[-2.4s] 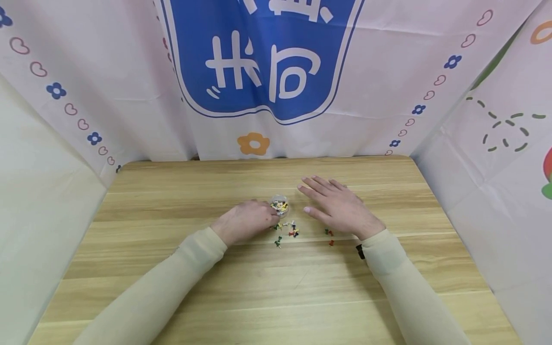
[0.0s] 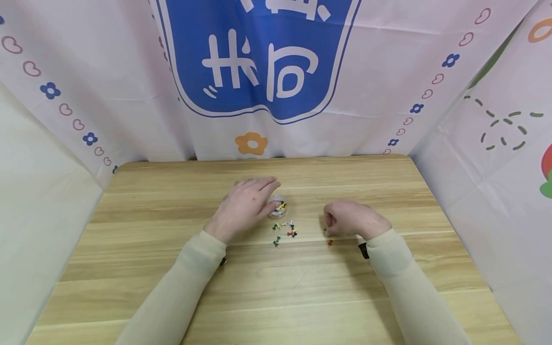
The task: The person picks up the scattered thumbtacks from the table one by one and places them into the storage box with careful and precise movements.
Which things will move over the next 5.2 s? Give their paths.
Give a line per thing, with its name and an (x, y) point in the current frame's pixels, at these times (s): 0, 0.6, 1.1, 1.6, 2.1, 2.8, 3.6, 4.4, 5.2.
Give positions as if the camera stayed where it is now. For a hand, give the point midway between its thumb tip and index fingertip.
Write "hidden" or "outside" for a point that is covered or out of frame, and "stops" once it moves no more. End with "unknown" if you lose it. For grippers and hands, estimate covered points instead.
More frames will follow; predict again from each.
red thumbtack: hidden (329, 228) (322, 218) (300, 208) (283, 201) (278, 206) stops
green thumbtack: (325, 231) (325, 231) (325, 231) (325, 231) (325, 231) (325, 231) (325, 231) (324, 230) (307, 214)
left hand: (271, 193) (271, 195) (267, 194) (254, 184) (243, 179) (246, 182) (263, 188) (272, 198) (261, 191)
right hand: (321, 230) (324, 229) (316, 219) (295, 207) (279, 201) (280, 200) (308, 217) (319, 231) (301, 217)

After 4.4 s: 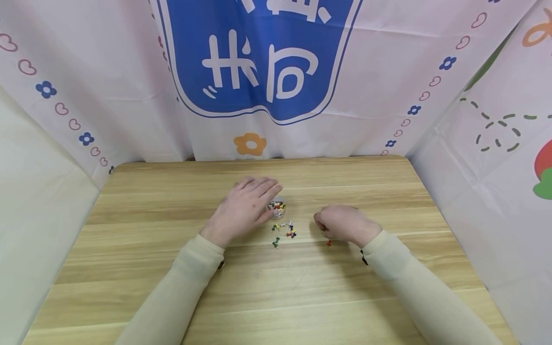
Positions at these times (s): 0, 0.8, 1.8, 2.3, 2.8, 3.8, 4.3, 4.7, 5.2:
green thumbtack: (323, 230) (307, 214) (282, 204) (282, 203) hidden hidden hidden hidden hidden
red thumbtack: (329, 243) (329, 243) (329, 243) (329, 243) (329, 243) (329, 243) (327, 240) (319, 228) (305, 213)
left hand: (271, 199) (261, 192) (243, 184) (246, 186) (253, 191) (267, 202) (268, 202) (267, 202) (263, 200)
right hand: (318, 231) (301, 217) (277, 206) (278, 205) (291, 214) (321, 237) (322, 239) (315, 229) (299, 215)

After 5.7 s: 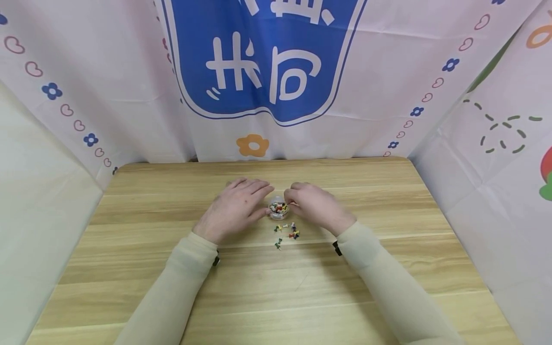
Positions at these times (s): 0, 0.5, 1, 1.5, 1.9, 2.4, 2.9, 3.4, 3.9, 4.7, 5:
small clear round storage box: (278, 208) (277, 209) (279, 204) (287, 197) stops
red thumbtack: (295, 210) (282, 206) hidden hidden hidden hidden hidden hidden hidden hidden hidden
green thumbtack: (276, 230) (276, 230) (276, 230) (276, 230) (276, 230) (276, 229) (275, 230) (274, 231) (271, 221) (282, 195) (285, 193)
left hand: (264, 199) (264, 199) (263, 200) (266, 210) (268, 222) (268, 233) (265, 235) (265, 233) (265, 223) (276, 198) (280, 195)

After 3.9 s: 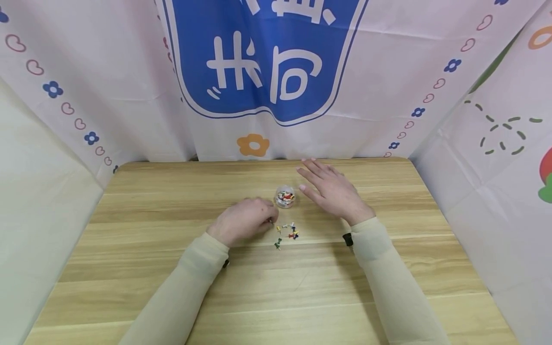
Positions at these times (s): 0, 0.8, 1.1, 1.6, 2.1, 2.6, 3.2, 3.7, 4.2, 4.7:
green thumbtack: (271, 220) (282, 195) (285, 193) (286, 194) hidden hidden hidden hidden hidden hidden
yellow thumbtack: (279, 228) (279, 228) (279, 228) (279, 228) (279, 228) (279, 228) (280, 229) (280, 229) (282, 212) (283, 196)
left hand: (265, 222) (276, 197) (280, 195) (280, 195) (278, 205) (273, 224) (270, 232) (271, 231) unknown
right hand: (292, 177) (302, 172) (307, 169) (311, 168) (303, 171) unknown

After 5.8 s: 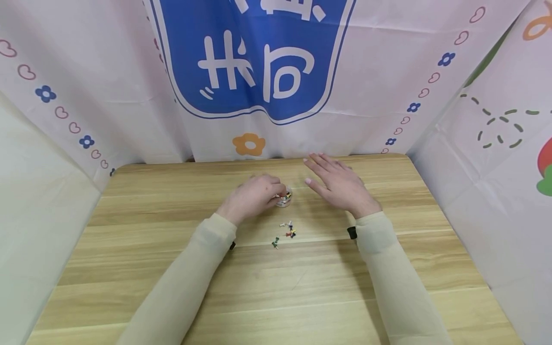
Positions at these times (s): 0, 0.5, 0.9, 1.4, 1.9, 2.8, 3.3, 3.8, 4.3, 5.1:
white thumbtack: (282, 224) (282, 224) (282, 224) (283, 224) (282, 212) (281, 192) hidden hidden hidden hidden
left hand: (275, 199) (274, 214) (274, 221) (276, 225) unknown

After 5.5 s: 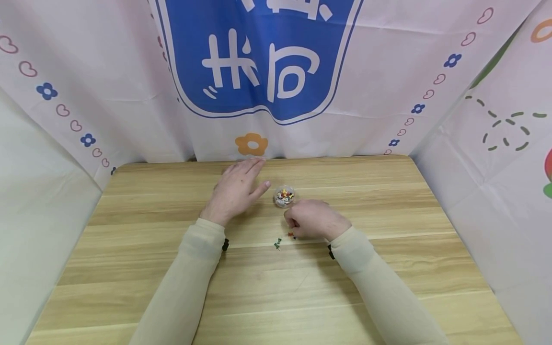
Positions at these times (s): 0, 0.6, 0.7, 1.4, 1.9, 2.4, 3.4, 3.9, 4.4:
blue thumbtack: (292, 227) (293, 209) (296, 205) (282, 193) (284, 195) hidden hidden hidden hidden
right hand: (287, 229) (286, 214) (287, 210) (277, 195) (276, 200) (280, 217) (284, 224) (288, 227) (294, 223)

